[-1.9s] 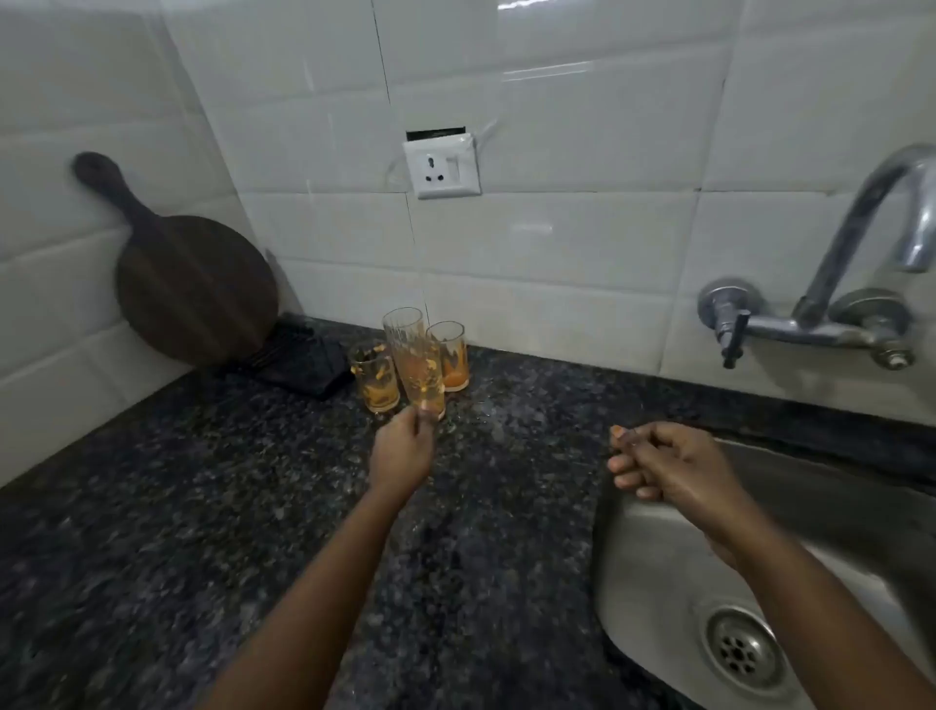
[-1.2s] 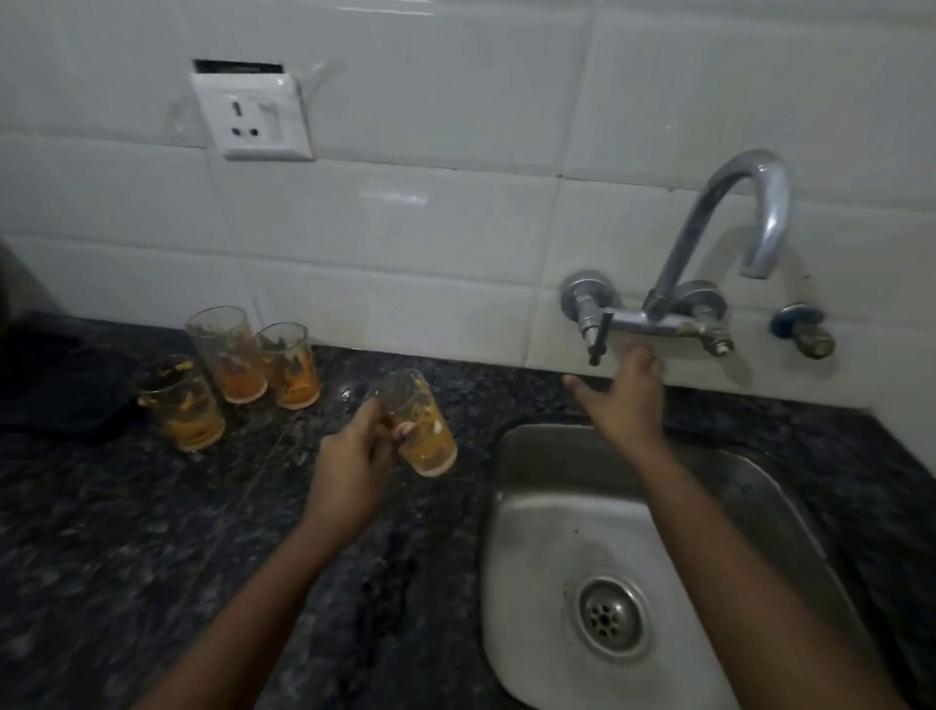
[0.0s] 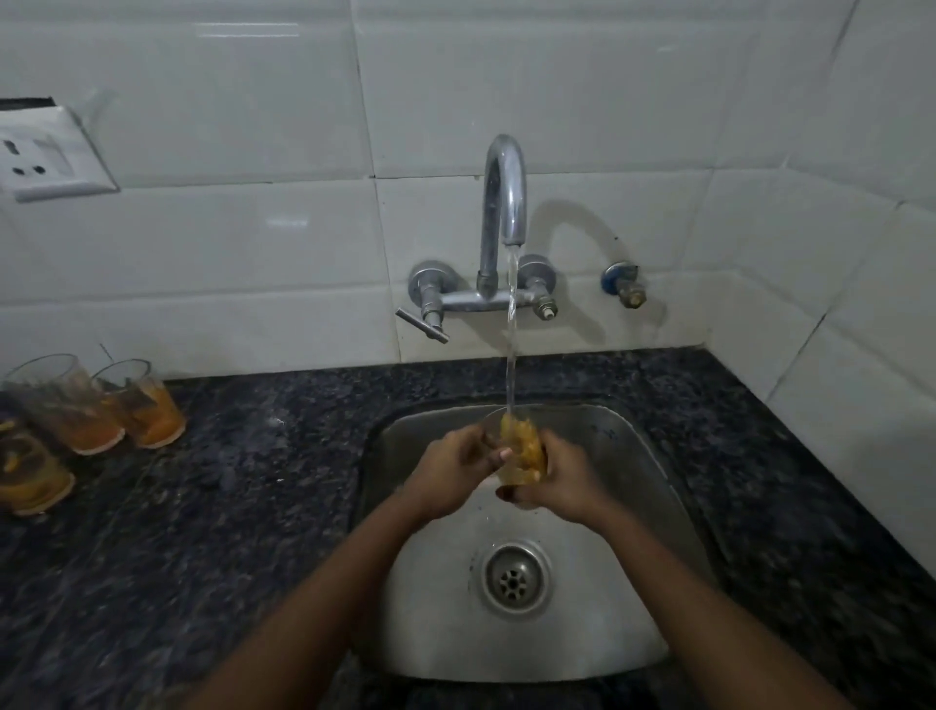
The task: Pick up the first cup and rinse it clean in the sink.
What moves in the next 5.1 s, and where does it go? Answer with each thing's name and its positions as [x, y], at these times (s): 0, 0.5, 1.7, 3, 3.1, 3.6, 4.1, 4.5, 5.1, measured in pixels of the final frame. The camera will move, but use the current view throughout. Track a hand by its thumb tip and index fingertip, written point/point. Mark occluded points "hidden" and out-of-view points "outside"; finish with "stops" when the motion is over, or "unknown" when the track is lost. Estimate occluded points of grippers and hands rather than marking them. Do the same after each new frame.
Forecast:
clear glass with dotted pattern: [516, 447] [511, 441] [515, 395] [520, 386] [541, 397] [535, 393] [530, 391] [514, 382] [523, 378]
left hand: [510, 451]/[503, 451] [496, 479]/[514, 449] [488, 386]/[511, 397] [506, 328]/[520, 365] [519, 328]/[534, 372] [515, 325]/[517, 368] [501, 324]/[513, 364] [495, 321]/[499, 363] [499, 315]/[507, 352]
right hand: [498, 493]/[512, 445] [506, 458]/[493, 414] [556, 398]/[526, 349] [514, 428]/[524, 369] [513, 412]/[505, 397] [511, 408]/[500, 392] [506, 399]/[498, 401] [492, 416]/[496, 381] [503, 400]/[503, 376]

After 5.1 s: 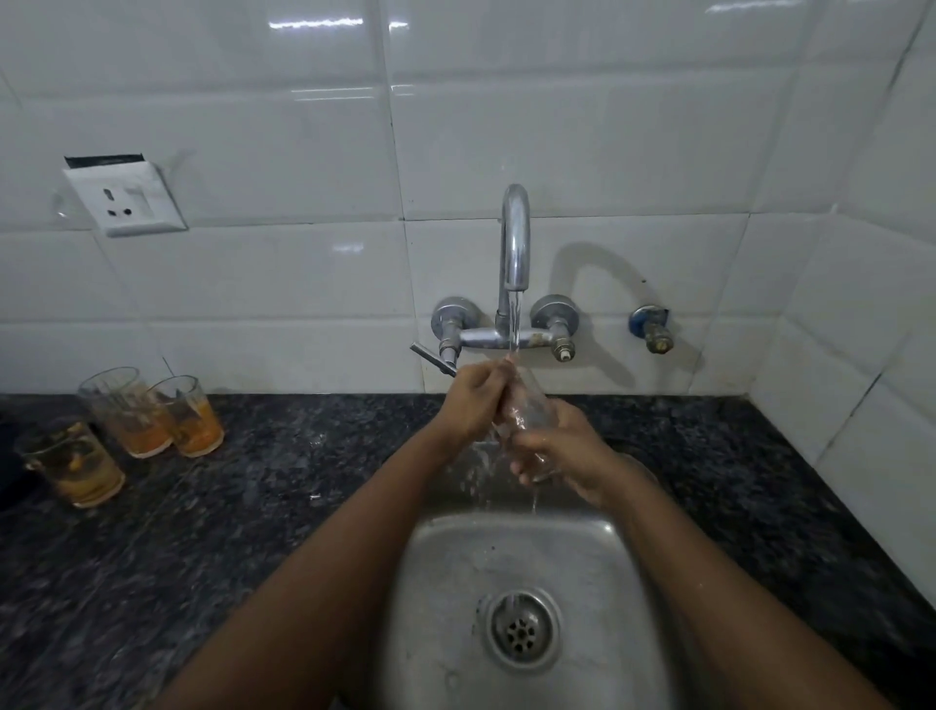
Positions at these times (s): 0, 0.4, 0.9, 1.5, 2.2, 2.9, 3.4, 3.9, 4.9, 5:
clear glass with dotted pattern: [526, 422] [528, 432] [523, 423] [501, 423] [448, 466] [518, 457] [518, 445] [481, 429] [482, 423] [492, 424]
left hand: [507, 357]/[513, 394] [512, 353]/[516, 397] [488, 342]/[506, 386] [537, 462]/[497, 401] [464, 499]/[426, 459] [500, 432]/[521, 453] [480, 407]/[518, 412] [468, 422]/[499, 430] [445, 416]/[490, 427] [442, 423]/[483, 436]
right hand: [503, 443]/[507, 417] [495, 448]/[493, 436] [489, 431]/[495, 415] [519, 378]/[500, 389] [497, 447]/[489, 450] [527, 392]/[528, 416] [547, 373]/[529, 378] [487, 409]/[485, 412] [484, 413]/[493, 407] [550, 362]/[529, 377]

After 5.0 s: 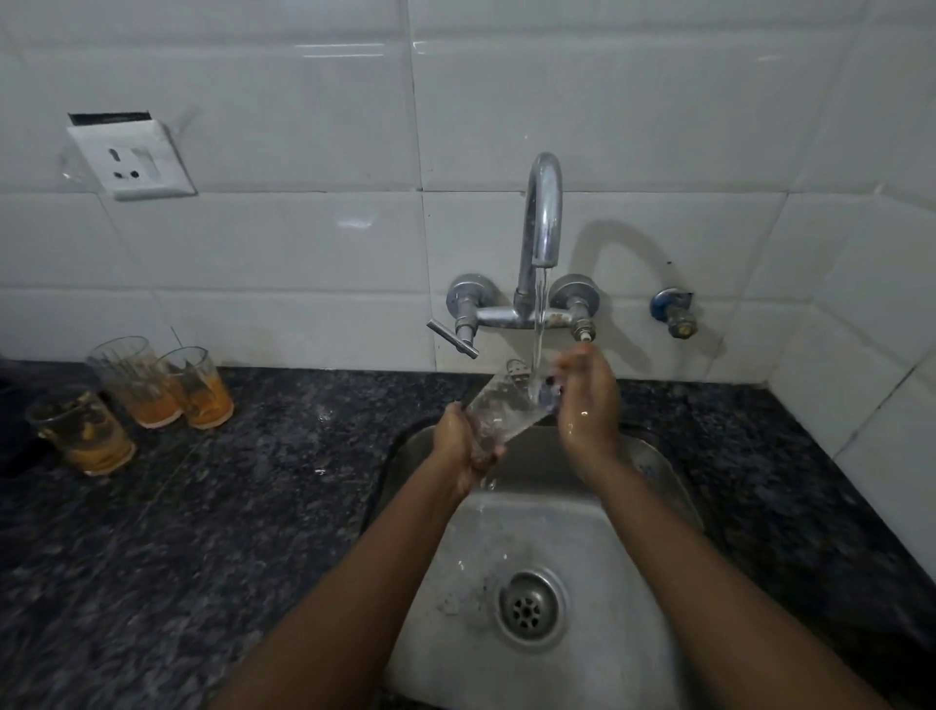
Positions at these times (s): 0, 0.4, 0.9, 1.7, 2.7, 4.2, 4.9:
clear glass with dotted pattern: [509, 405] [490, 442] [473, 456] [531, 392] [436, 519] outside outside
left hand: [458, 402]/[499, 417] [472, 378]/[450, 415] [447, 467]/[481, 461] [470, 335]/[456, 320] [452, 551]/[413, 495] outside outside
right hand: [574, 344]/[551, 359] [499, 441]/[483, 439] [477, 416]/[501, 413] [515, 383]/[543, 386] [510, 509]/[521, 504] outside outside

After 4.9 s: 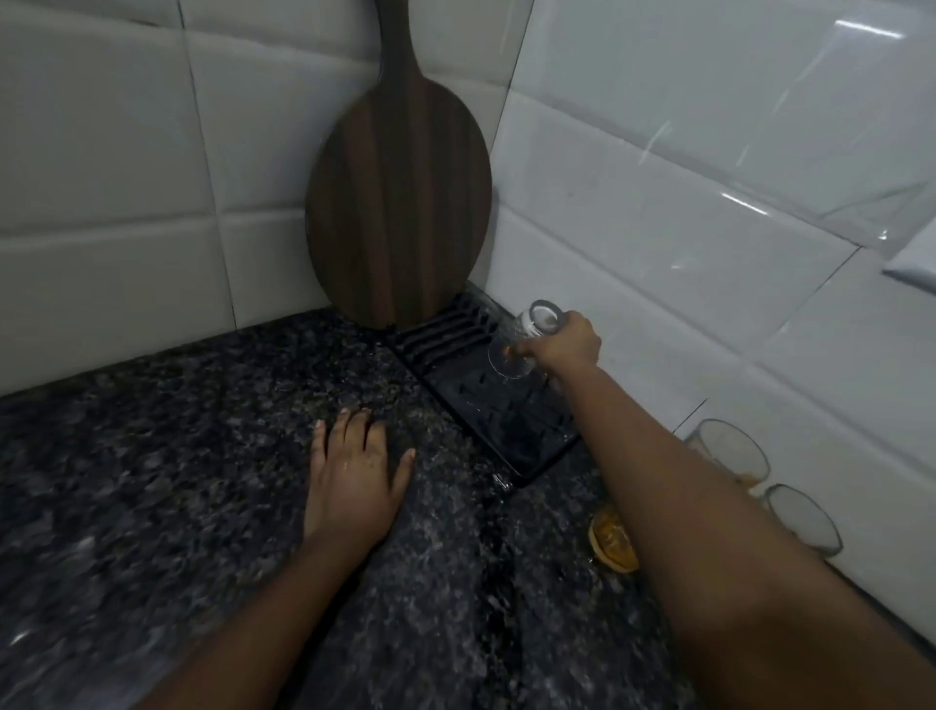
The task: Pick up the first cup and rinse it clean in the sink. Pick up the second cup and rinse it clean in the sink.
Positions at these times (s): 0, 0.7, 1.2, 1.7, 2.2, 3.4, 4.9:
clear ribbed drinking glass: [614, 536] [614, 536] [661, 572] outside outside outside outside
left hand: [407, 451]/[379, 431] [407, 445]/[379, 423] [554, 603]/[538, 504] outside outside outside outside
right hand: [510, 342]/[546, 326] [555, 378]/[593, 366] [659, 600]/[699, 517] outside outside outside outside

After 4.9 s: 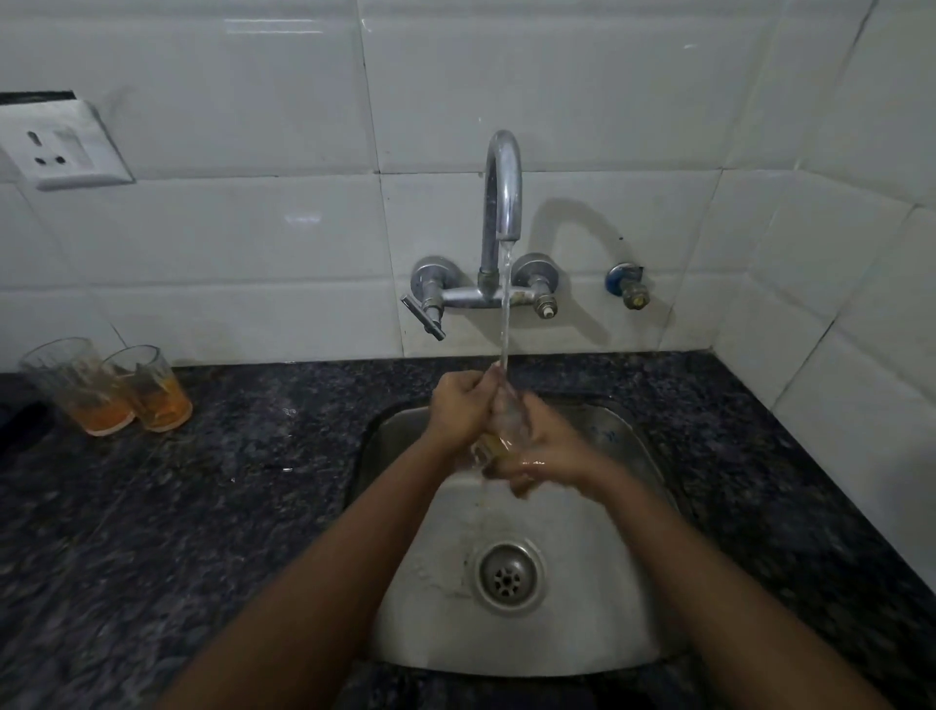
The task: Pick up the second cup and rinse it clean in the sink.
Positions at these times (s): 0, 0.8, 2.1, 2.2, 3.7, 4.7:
clear ribbed drinking glass: [502, 430] [515, 423] [505, 404] [506, 408] [519, 423] [518, 396]
left hand: [499, 361]/[501, 398] [450, 351]/[474, 361] [490, 341]/[493, 378] [487, 338]/[494, 378] [502, 345]/[505, 386] [510, 321]/[513, 360]
right hand: [489, 466]/[496, 412] [500, 459]/[511, 406] [509, 438]/[510, 359] [498, 449]/[505, 375] [497, 440]/[503, 410] [495, 425]/[532, 366]

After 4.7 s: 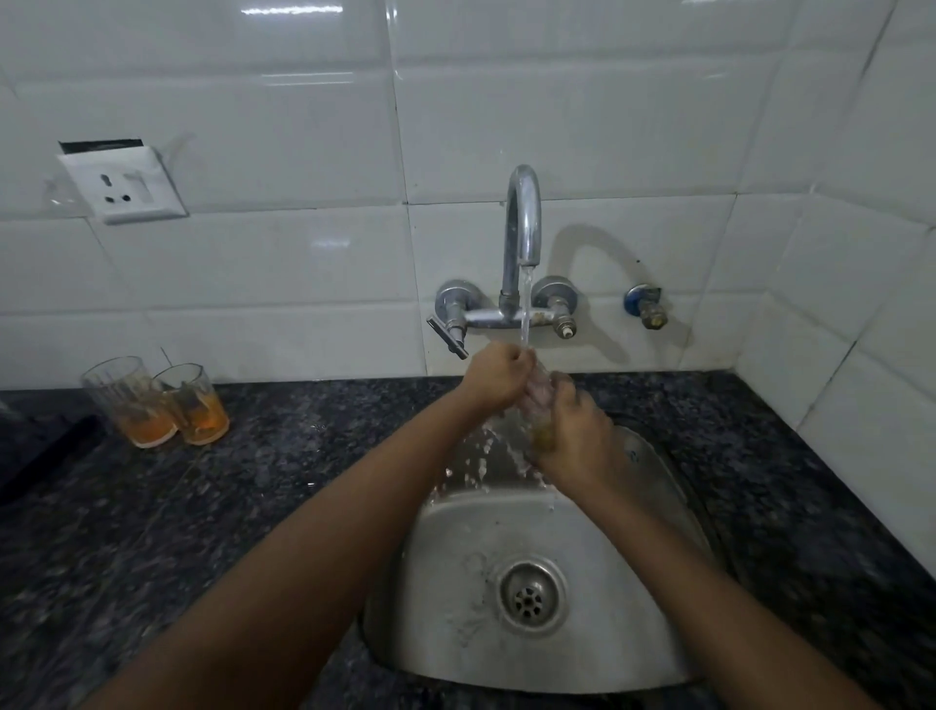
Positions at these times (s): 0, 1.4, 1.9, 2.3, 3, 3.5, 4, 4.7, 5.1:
clear ribbed drinking glass: [538, 413] [531, 409] [516, 404] [535, 414] [546, 421] [541, 408] [528, 429] [538, 405] [540, 407]
left hand: [530, 340]/[534, 378] [521, 447]/[556, 418] [491, 405]/[517, 408] [509, 358]/[526, 390] [531, 343]/[529, 383] [542, 331]/[540, 382] [533, 351]/[526, 391] [522, 337]/[518, 371] [535, 337]/[529, 387]
right hand: [516, 441]/[552, 384] [546, 423]/[526, 364] [552, 413]/[533, 375] [521, 456]/[527, 408] [518, 441]/[523, 415] [523, 454]/[538, 409] [527, 465]/[546, 403] [519, 433]/[517, 409] [519, 443]/[519, 417]

